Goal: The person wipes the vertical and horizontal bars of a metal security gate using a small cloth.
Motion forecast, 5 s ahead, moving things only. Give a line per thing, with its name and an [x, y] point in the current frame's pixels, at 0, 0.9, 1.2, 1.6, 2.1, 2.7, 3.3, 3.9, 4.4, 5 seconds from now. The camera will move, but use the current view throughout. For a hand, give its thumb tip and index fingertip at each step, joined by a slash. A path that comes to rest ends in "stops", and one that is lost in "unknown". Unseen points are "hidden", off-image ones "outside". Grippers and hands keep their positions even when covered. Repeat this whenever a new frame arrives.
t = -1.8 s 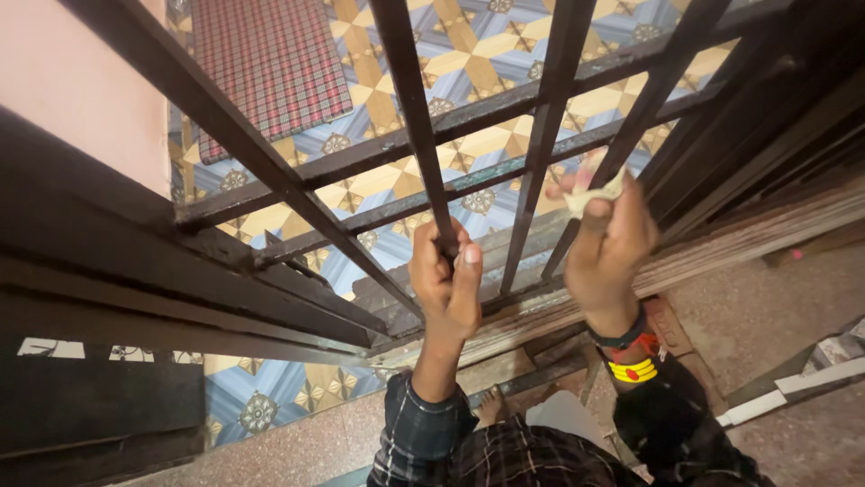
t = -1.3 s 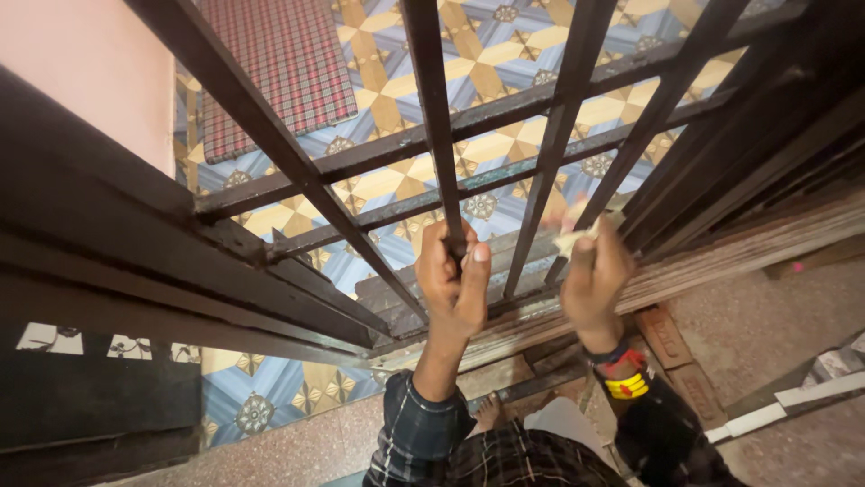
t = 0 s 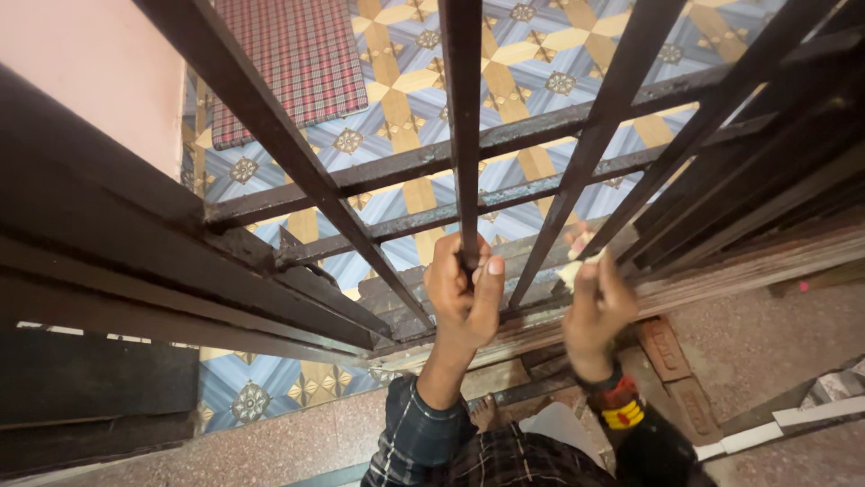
small pale yellow cloth: [576, 271] [566, 282] [614, 210] [559, 276] [608, 221] [612, 235] [575, 271] [590, 259] [619, 229] [583, 260]
right hand: [592, 266]/[599, 226] [579, 281]/[564, 255] [638, 230]/[608, 198] [570, 281]/[557, 266] [625, 207]/[608, 202] [583, 242]/[594, 235] [542, 269]/[562, 278] [549, 251]/[576, 266] [642, 246]/[615, 194] [600, 269]/[613, 231]

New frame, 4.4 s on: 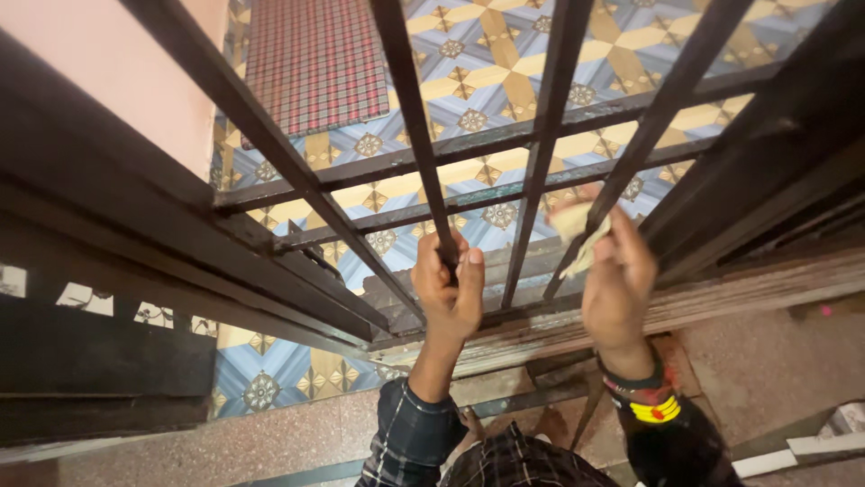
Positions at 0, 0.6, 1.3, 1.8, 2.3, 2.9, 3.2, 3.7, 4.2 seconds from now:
small pale yellow cloth: [580, 233] [560, 264] [547, 277] [555, 259] [592, 206] [579, 228] [584, 222] [600, 199] [552, 275]
right hand: [597, 248]/[581, 201] [574, 272]/[589, 237] [560, 277]/[544, 267] [563, 263]/[549, 252] [575, 206]/[566, 209] [549, 217]/[558, 228] [552, 204]/[550, 210] [556, 191]/[553, 199] [524, 262]/[525, 270]

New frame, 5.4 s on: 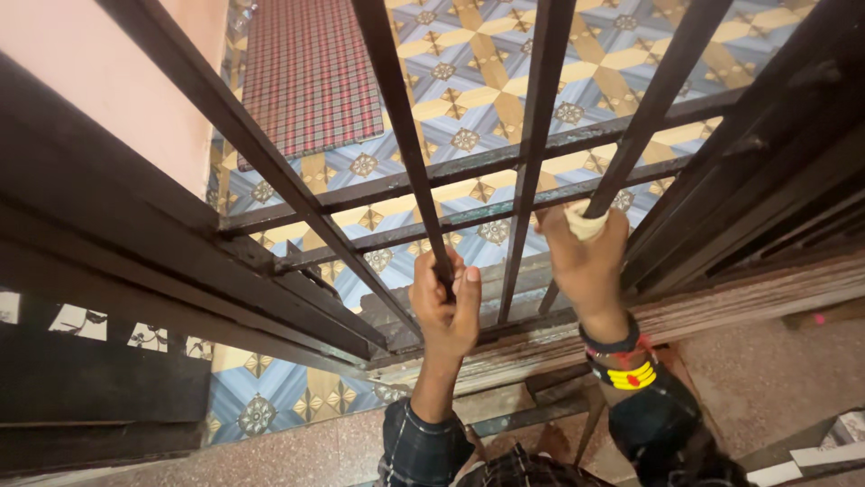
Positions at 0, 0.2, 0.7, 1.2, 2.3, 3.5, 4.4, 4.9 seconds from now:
small pale yellow cloth: [584, 222] [554, 277] [588, 218] [556, 302] [614, 275] [650, 222] [657, 218] [646, 225]
right hand: [551, 211]/[546, 225] [525, 260]/[532, 278] [552, 213]/[545, 214] [537, 300]/[541, 285] [589, 252]/[592, 237] [588, 218]/[607, 200] [607, 210]/[622, 193] [599, 216]/[605, 196]

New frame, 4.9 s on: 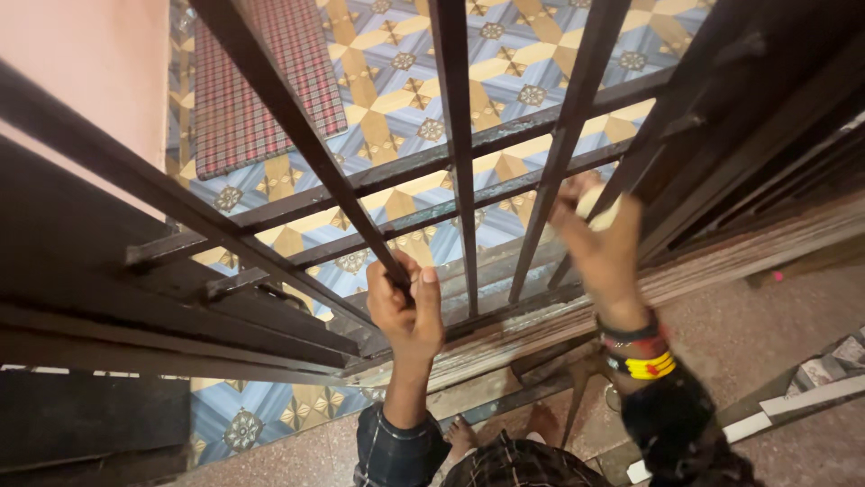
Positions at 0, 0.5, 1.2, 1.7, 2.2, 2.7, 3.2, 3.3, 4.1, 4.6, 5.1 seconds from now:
small pale yellow cloth: [599, 210] [569, 257] [590, 249] [607, 257] [585, 255] [604, 207] [585, 239] [608, 208] [630, 180] [590, 225] [638, 147]
right hand: [552, 204]/[557, 183] [533, 252]/[529, 248] [553, 234]/[582, 213] [594, 245]/[629, 218] [588, 262]/[598, 241] [621, 207]/[624, 199] [585, 235]/[588, 237] [605, 204]/[610, 207] [673, 174]/[646, 142] [591, 220]/[608, 225] [664, 132]/[679, 107]

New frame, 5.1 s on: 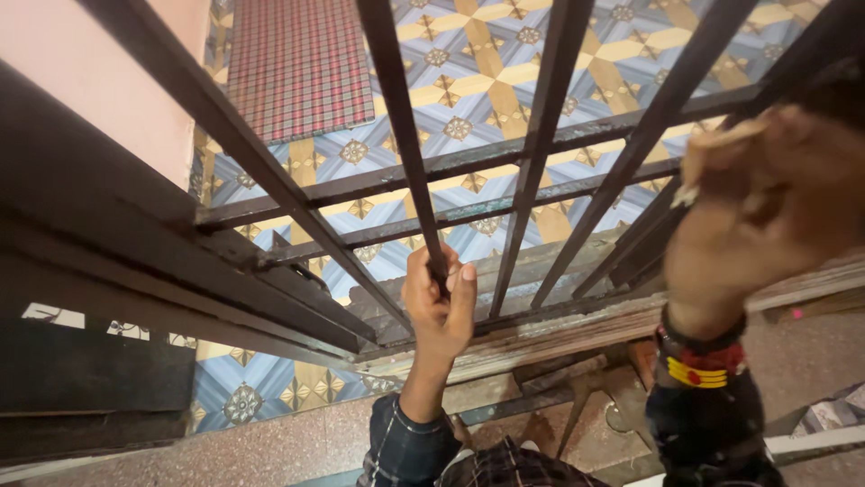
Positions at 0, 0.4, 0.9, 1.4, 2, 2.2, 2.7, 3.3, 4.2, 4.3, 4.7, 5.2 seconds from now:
small pale yellow cloth: [707, 160] [663, 224] [681, 197] [788, 119] [816, 119] [807, 142] [819, 132] [765, 163] [723, 195] [692, 215] [690, 217] [635, 259]
right hand: [737, 147]/[759, 122] [663, 206]/[696, 205] [691, 171]/[713, 178] [820, 94]/[821, 99] [845, 113]/outside [806, 108]/[790, 111] [834, 90]/[804, 94] [756, 150]/[787, 119] [709, 178]/[713, 164] [680, 203]/[682, 194] [687, 208]/[702, 182] [631, 256]/[633, 241]

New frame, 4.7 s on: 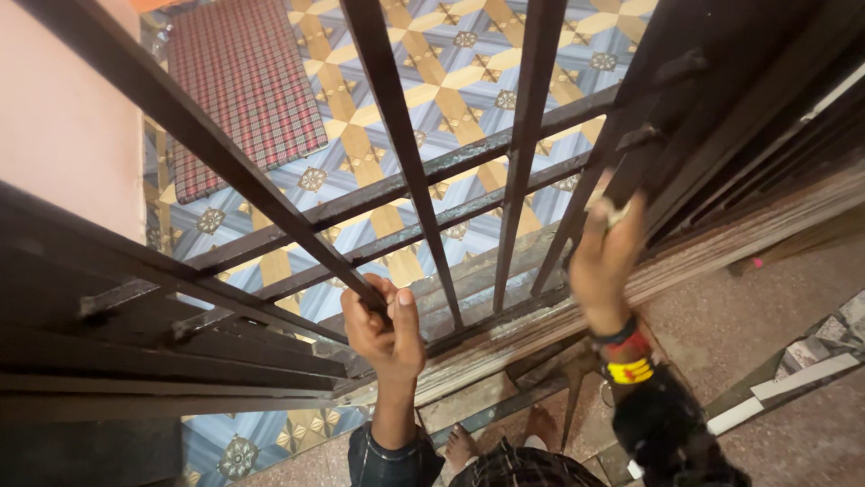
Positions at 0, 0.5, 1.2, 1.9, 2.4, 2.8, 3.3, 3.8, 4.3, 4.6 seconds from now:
small pale yellow cloth: [608, 207] [575, 250] [583, 242] [590, 237] [622, 185] [578, 247] [635, 165] [588, 238] [620, 185] [595, 269]
left hand: [404, 290]/[385, 286] [401, 287]/[384, 282] [400, 278]/[378, 275] [401, 286]/[378, 278] [401, 290]/[384, 284] [402, 289]/[379, 279] [398, 288]/[375, 277] [399, 287]/[375, 278] [406, 289]/[378, 274] [413, 296]/[404, 293]
right hand: [602, 199]/[613, 171] [571, 248]/[571, 233] [577, 243]/[574, 221] [590, 239]/[599, 208] [605, 180]/[630, 154] [568, 241]/[566, 229] [621, 155]/[637, 133] [581, 230]/[577, 215] [609, 182]/[603, 166] [594, 275]/[601, 246]

